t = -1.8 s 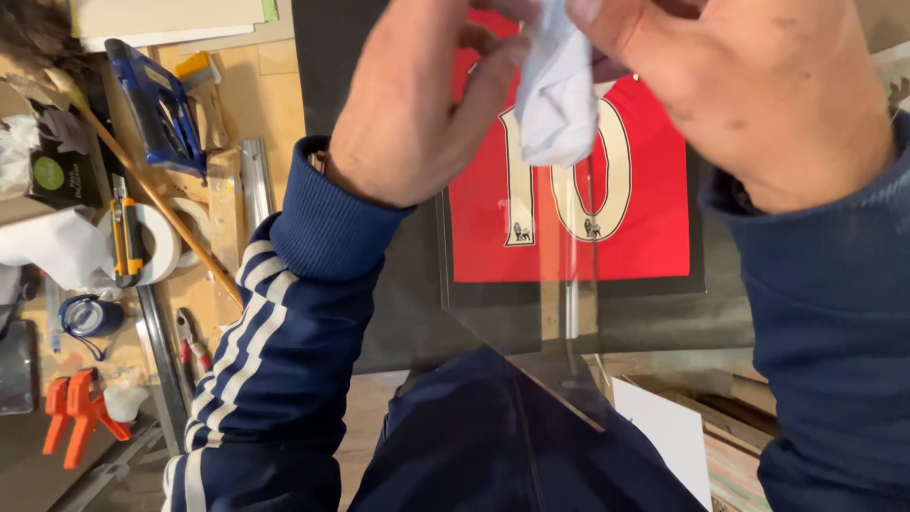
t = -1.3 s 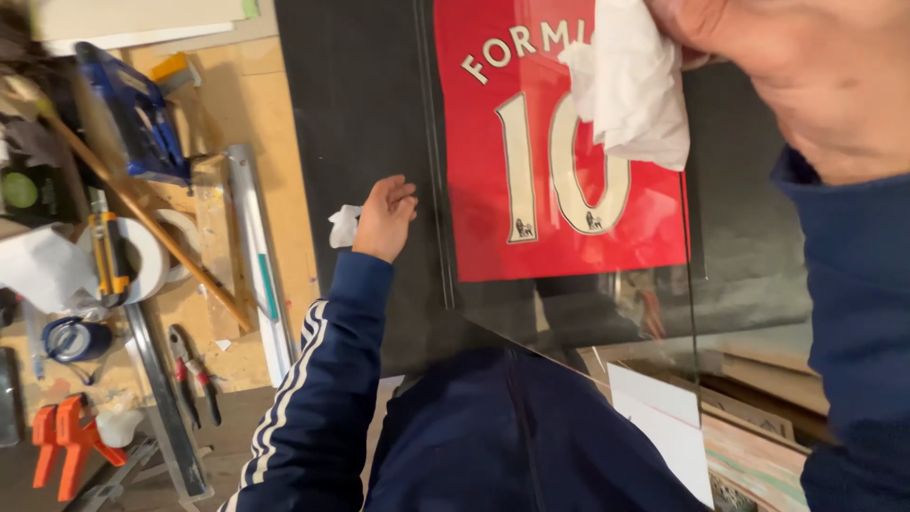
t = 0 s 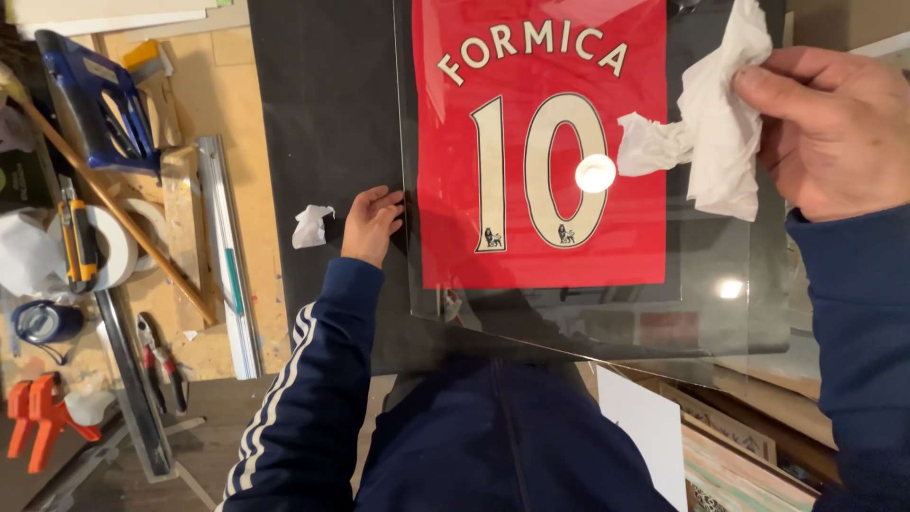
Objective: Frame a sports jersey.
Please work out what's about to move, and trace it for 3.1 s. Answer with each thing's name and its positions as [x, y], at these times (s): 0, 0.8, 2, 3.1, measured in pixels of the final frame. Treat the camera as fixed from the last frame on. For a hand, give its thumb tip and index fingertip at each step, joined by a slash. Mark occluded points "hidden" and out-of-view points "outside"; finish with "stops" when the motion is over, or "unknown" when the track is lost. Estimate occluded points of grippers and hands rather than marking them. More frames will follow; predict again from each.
clear glass pane: [576, 178] [522, 254] [398, 179] [417, 189]
large white paper towel: [718, 121] [549, 166] [342, 111] [366, 129]
left hand: [389, 207]/[386, 189] [533, 135]/[596, 77] [244, 169]/[299, 129] [274, 204]/[320, 137]
right hand: [750, 77]/[730, 63] [628, 56]/[622, 53] [678, 166]/[675, 176] [682, 165]/[677, 174]

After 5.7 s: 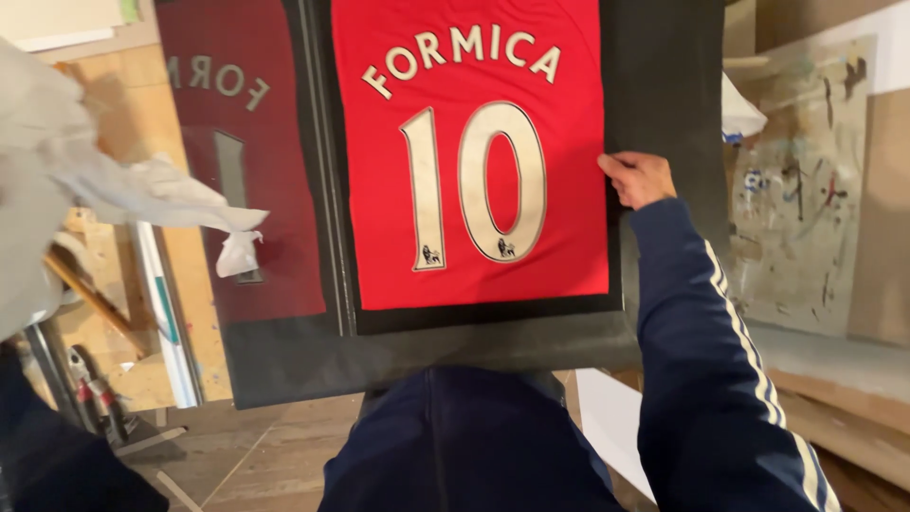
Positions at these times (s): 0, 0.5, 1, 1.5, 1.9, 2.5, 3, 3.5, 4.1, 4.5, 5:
clear glass pane: hidden [133, 182] [134, 111] [112, 70] [63, 130] [118, 364] [241, 293] [450, 193] [498, 181] [501, 159] [474, 133]
large white paper towel: hidden [15, 147] [37, 124] [46, 101] outside [91, 249] [259, 201] [456, 175] [611, 159] [639, 171] [617, 177]
right hand: [602, 160]/[601, 166] [626, 129]/[638, 133] [440, 46]/outside [444, 40]/outside [436, 27]/outside [195, 130]/[246, 117] [241, 185]/[307, 154] [471, 143]/[479, 130] [629, 144]/[630, 140] [659, 158]/[659, 153] [628, 168]/[627, 157]

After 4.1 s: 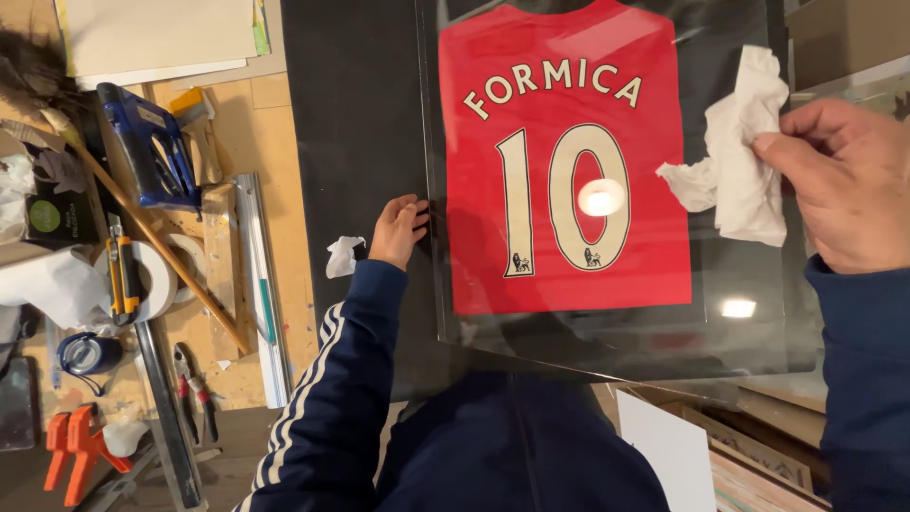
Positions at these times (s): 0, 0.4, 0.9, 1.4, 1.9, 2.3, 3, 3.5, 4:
clear glass pane: [604, 185] [595, 169] [562, 148] [553, 145] [558, 136] [559, 144] [561, 146] [560, 154] [557, 165]
large white paper towel: [742, 154] [741, 176] [703, 189] [693, 185] [696, 183] [694, 186] [689, 190] [690, 191] [742, 214]
left hand: [410, 204]/[416, 197] [412, 202]/[418, 195] [403, 191]/[407, 183] [414, 184]/[415, 177] [417, 187]/[419, 178] [421, 190]/[421, 180] [430, 190]/[426, 177] [429, 195]/[426, 183] [428, 271]/[423, 258]
right hand: [763, 138]/[762, 135] [762, 164]/[762, 159] [715, 180]/[710, 171] [706, 175]/[700, 169] [710, 173]/[706, 164] [707, 176]/[705, 168] [702, 180]/[701, 171] [703, 184]/[705, 172] [813, 214]/[795, 204]

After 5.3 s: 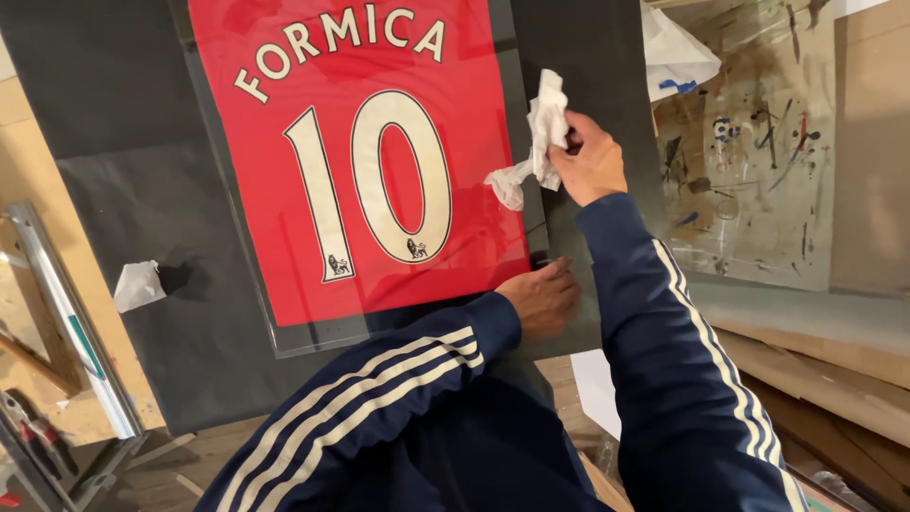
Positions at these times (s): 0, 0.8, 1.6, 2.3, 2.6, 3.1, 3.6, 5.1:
clear glass pane: [377, 142] [376, 144] [378, 166] [374, 165] [373, 162] [371, 161] [367, 155] [320, 185]
large white paper towel: [543, 135] [747, 158] [597, 326] [557, 351] [554, 344] [546, 341] [548, 337] [423, 228]
left hand: [560, 315]/[559, 300] [561, 310]/[556, 302] [273, 338]/[256, 310] [297, 374]/[273, 342] [294, 368]/[272, 341] [294, 361]/[274, 336] [294, 361]/[276, 337] [288, 284]/[269, 243]
right hand: [554, 147]/[564, 116] [738, 171]/[757, 153] [592, 291]/[608, 290] [546, 326]/[560, 303] [545, 318]/[561, 300] [542, 315]/[555, 299] [542, 311]/[554, 296] [415, 175]/[405, 167]

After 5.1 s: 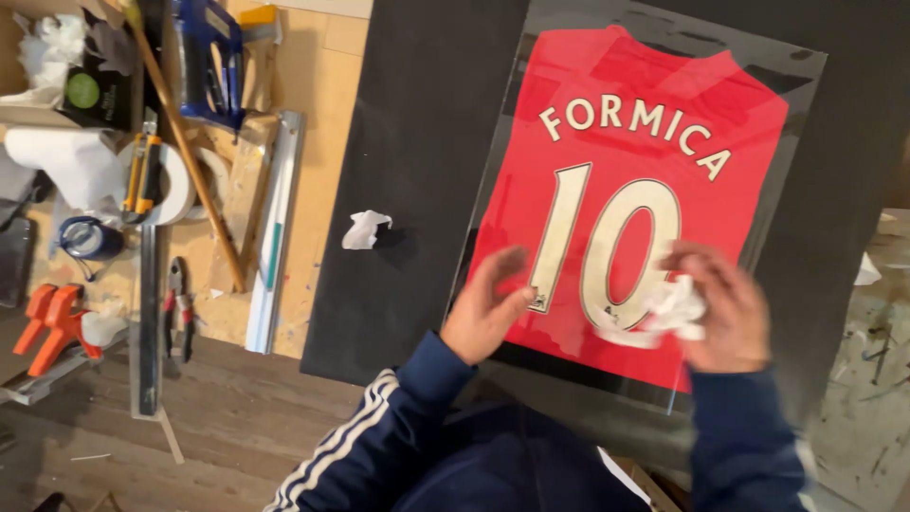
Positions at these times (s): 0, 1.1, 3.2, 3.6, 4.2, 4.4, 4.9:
large white paper towel: [671, 307] [303, 206] hidden hidden [276, 378] [276, 378] hidden
small white tissue scrap: [365, 229] [257, 185] hidden hidden hidden hidden hidden
left hand: [529, 293]/[518, 251] [313, 225]/[295, 180] unknown
right hand: [697, 265]/[678, 251] [381, 389]/[385, 377] outside outside outside outside outside

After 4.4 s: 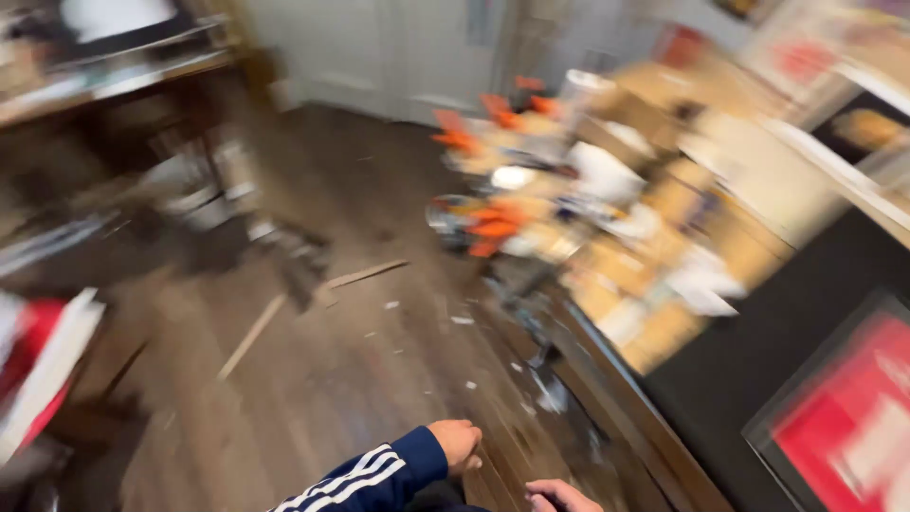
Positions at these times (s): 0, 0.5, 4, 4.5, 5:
left hand: [476, 465]/[469, 449] [344, 426]/[333, 424] unknown
right hand: [535, 489]/[530, 479] [369, 360]/[360, 358] outside outside unknown

